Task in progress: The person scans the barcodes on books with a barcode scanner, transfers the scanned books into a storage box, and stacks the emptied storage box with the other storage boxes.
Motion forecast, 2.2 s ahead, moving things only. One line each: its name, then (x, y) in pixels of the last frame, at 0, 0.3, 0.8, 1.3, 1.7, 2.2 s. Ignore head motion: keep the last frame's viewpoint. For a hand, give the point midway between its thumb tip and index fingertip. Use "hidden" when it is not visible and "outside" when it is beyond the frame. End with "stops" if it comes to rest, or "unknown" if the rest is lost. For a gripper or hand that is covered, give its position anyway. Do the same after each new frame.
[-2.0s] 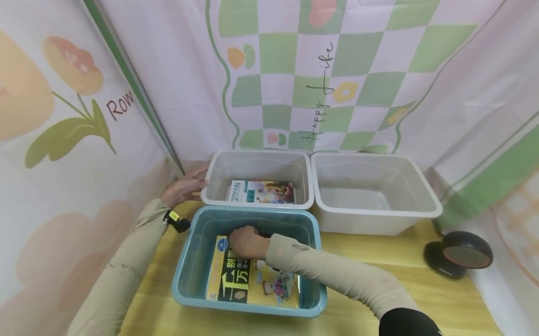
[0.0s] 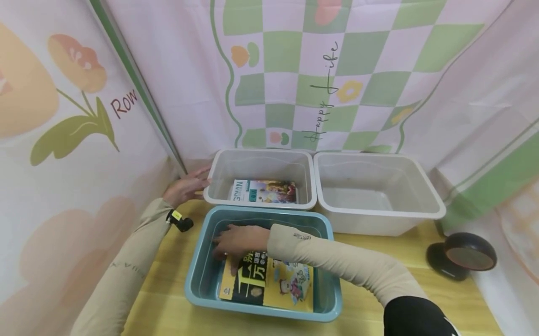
yellow book with black title band: (268, 274) (267, 274) (267, 270) (266, 275) (264, 274) (274, 237)
right hand: (236, 268) (242, 258) (247, 249) (268, 260) (269, 257) (282, 219)

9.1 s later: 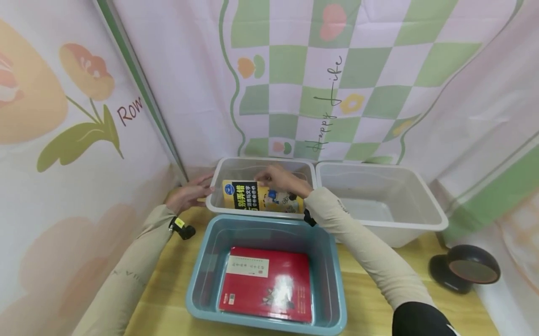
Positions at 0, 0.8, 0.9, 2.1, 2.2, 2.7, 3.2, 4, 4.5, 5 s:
red book with white label: (267, 284) (267, 284) (267, 284) (267, 284) (268, 286) (270, 284) (271, 284) (266, 283) (257, 276) (262, 278)
right hand: (268, 181) (266, 182) (261, 187) (243, 285) (243, 285) (245, 267) (250, 258) (264, 261) (251, 255) (265, 260)

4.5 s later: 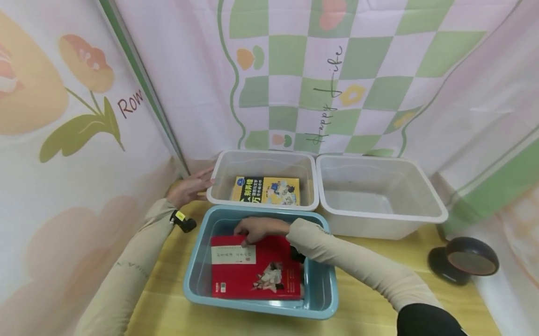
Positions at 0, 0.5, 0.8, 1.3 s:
red book with white label: (257, 267) (262, 269) (260, 249) (271, 218)
right hand: (252, 247) (265, 252) (261, 232) (272, 197)

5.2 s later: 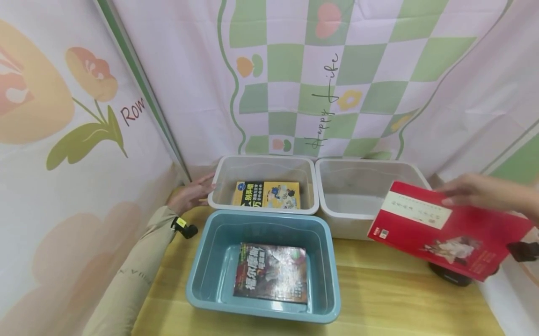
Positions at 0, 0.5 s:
red book with white label: (449, 231) (409, 195)
right hand: (446, 201) (411, 167)

